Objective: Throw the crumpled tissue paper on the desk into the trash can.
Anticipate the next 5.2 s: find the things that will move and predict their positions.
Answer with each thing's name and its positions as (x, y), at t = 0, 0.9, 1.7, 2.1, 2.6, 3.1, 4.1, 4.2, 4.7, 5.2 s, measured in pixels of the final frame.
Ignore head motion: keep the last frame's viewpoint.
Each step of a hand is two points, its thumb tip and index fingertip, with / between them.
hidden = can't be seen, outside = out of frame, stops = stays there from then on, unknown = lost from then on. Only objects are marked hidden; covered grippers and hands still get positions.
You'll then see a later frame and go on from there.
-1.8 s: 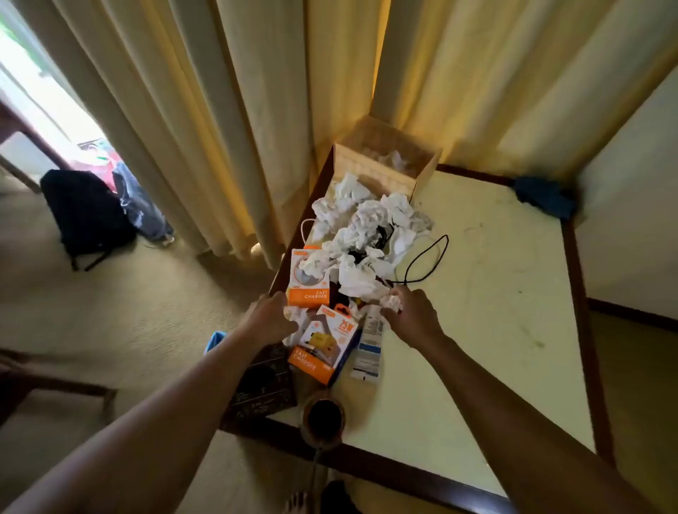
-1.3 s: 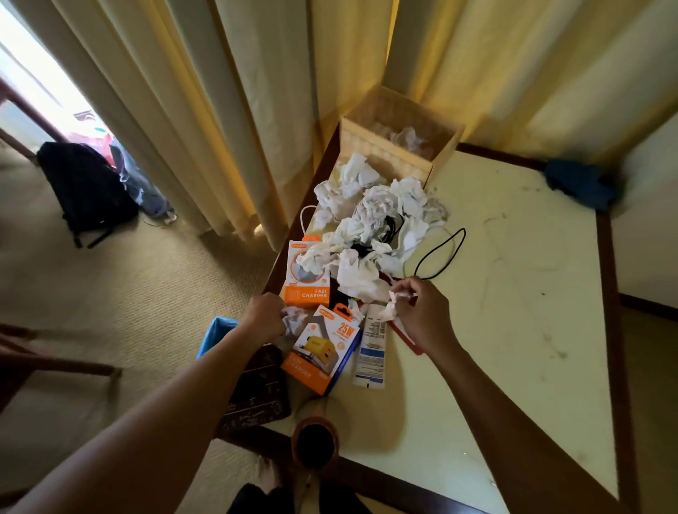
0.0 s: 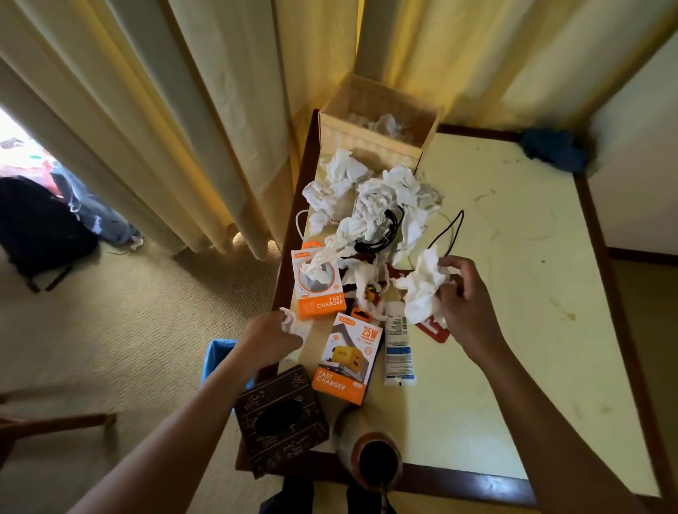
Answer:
bunch of crumpled white tissues: (289, 322) (334, 256) (340, 274) (344, 280) (322, 267) (371, 293) (320, 276) (316, 275) (349, 215) (360, 208)
bunch of crumpled white tissues: (424, 286) (421, 303) (411, 276) (422, 314) (444, 330) (476, 361) (390, 300) (381, 297) (426, 263) (411, 239)
left hand: (296, 340)/(286, 328) (338, 263)/(332, 256) (350, 290)/(347, 262) (351, 282)/(341, 277) (311, 269)/(317, 263) (361, 290)/(367, 279) (326, 264)/(328, 270) (325, 264)/(324, 268) (357, 224)/(354, 205) (361, 206)/(363, 197)
right hand: (447, 285)/(437, 267) (419, 299)/(418, 293) (417, 266)/(419, 270) (426, 291)/(411, 293) (431, 319)/(445, 300) (466, 346)/(464, 344) (382, 299)/(387, 297) (372, 298)/(382, 289) (424, 245)/(423, 245) (410, 233)/(411, 231)

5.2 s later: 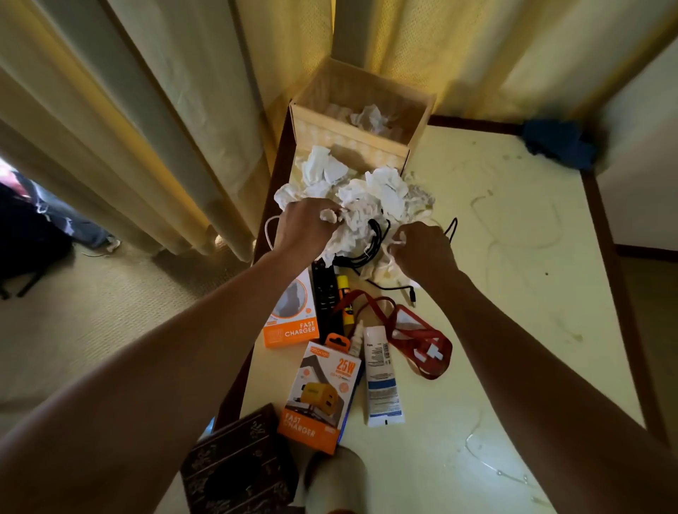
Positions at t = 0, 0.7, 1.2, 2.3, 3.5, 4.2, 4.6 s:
bunch of crumpled white tissues: (335, 218) (288, 205) (255, 218) (304, 208) (251, 213) (62, 339) outside
bunch of crumpled white tissues: (396, 251) (433, 236) (334, 259) (331, 288) (385, 289) (372, 394) outside
left hand: (336, 216)/(339, 204) (287, 194)/(301, 201) (248, 206)/(267, 209) (313, 226)/(299, 208) (258, 213)/(261, 209) (25, 343)/(64, 322) outside
right hand: (395, 245)/(396, 242) (421, 227)/(426, 214) (363, 247)/(355, 234) (330, 291)/(332, 276) (380, 258)/(377, 266) (346, 316)/(335, 313) outside/(7, 471)

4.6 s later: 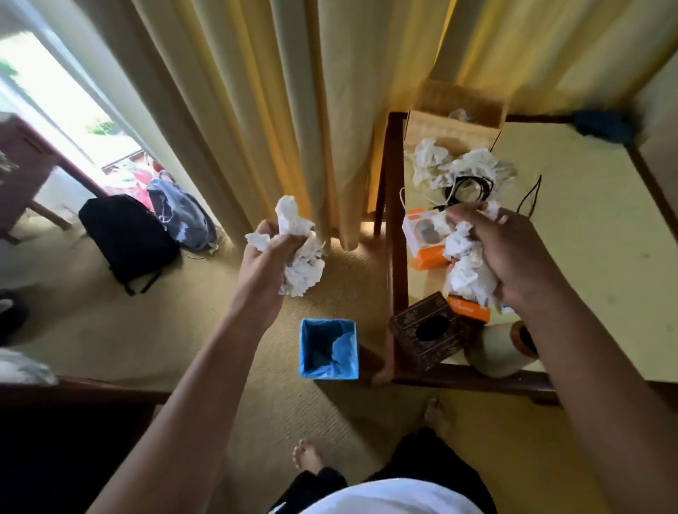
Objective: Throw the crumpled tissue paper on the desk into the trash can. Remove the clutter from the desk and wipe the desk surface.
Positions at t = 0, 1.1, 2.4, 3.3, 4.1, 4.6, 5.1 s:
bunch of crumpled white tissues: (295, 252) (314, 331) (320, 331) (320, 331) hidden hidden hidden
bunch of crumpled white tissues: (467, 260) (336, 338) (329, 333) (329, 333) hidden hidden hidden
small trash can with blue liner: (328, 349) (328, 349) (330, 341) (339, 324) stops
left hand: (305, 235)/(302, 229) (318, 322)/(318, 330) (303, 340)/(309, 335) (296, 281)/(300, 278) (363, 140)/(370, 141) (420, 130)/(425, 119) (427, 170)/(444, 155)
right hand: (449, 211)/(446, 212) (342, 333)/(341, 336) (358, 350)/(361, 343) (343, 306)/(346, 299) (401, 190)/(402, 181) (496, 153)/(495, 144) (481, 153)/(496, 155)

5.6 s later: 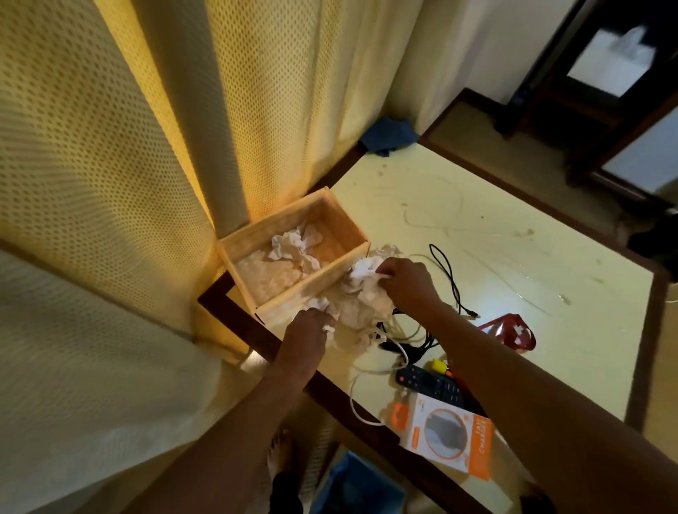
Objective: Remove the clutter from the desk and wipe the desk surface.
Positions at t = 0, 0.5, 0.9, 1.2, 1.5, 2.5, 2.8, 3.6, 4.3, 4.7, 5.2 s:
crumpled white tissue: (322, 315) (361, 333) (364, 334) (354, 336) (347, 317) (292, 239) (307, 264) (281, 258) (282, 250) (283, 246) (285, 264)
crumpled white tissue wad: (370, 281) (388, 267) (378, 274) (392, 259) (430, 245) (378, 277) (379, 278) (384, 267) (389, 278) (390, 289) (371, 298)
small crumpled white tissue: (293, 248) (293, 248) (293, 248) (293, 248) (293, 248) (308, 256) (310, 265) (283, 266) (284, 258) (284, 253) (279, 281)
left hand: (319, 332)/(333, 321) (348, 317)/(363, 277) (382, 346)/(362, 316) (351, 341)/(352, 331) (339, 325)/(335, 319) (315, 264)/(304, 233) (313, 264)/(309, 261) (281, 249)/(295, 243) unknown
right hand: (385, 284)/(377, 278) (421, 252)/(406, 248) (387, 264)/(384, 256) (409, 240)/(399, 236) (433, 237)/(424, 239) (362, 271)/(373, 250) (377, 265)/(376, 259) (383, 251)/(383, 249) (384, 257)/(388, 250) (386, 269)/(377, 267) (360, 280)/(361, 277)

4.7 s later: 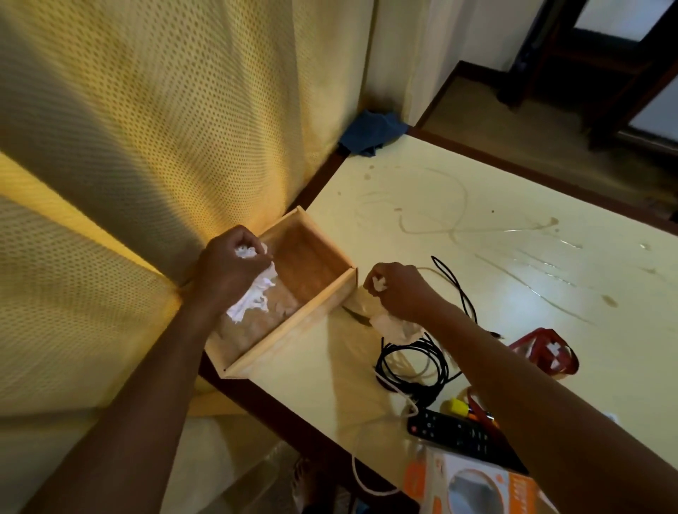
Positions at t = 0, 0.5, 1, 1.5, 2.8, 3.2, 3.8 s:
crumpled white tissue: (252, 286) (259, 304) (279, 298) (174, 352) (270, 459) outside outside
crumpled white tissue wad: (390, 315) (368, 328) (381, 336) (324, 366) outside outside outside
small crumpled white tissue: (252, 297) (255, 326) (286, 294) (182, 359) (270, 472) outside outside
left hand: (271, 261)/(260, 258) (279, 308)/(281, 297) (289, 304)/(287, 302) (176, 324)/(157, 330) (279, 409)/(292, 406) outside outside
right hand: (382, 293)/(371, 291) (353, 309)/(355, 304) (357, 291)/(358, 291) (296, 340)/(283, 322) (444, 497)/(426, 488) outside outside

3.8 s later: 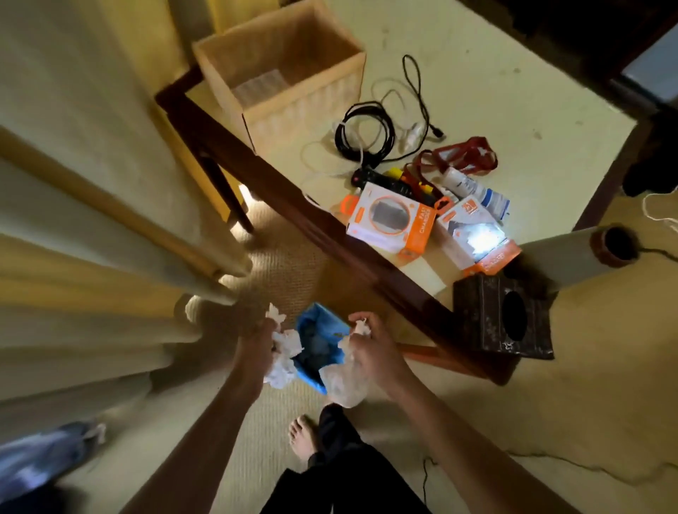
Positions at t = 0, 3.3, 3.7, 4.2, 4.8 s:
left hand: (276, 325)/(279, 335) (318, 342)/(317, 339) (360, 338)/(369, 332) (466, 325)/(475, 319) (519, 326)/(484, 300)
right hand: (353, 341)/(350, 324) (403, 356)/(399, 349) (492, 396)/(488, 383) (610, 335)/(611, 317) (584, 281)/(602, 235)

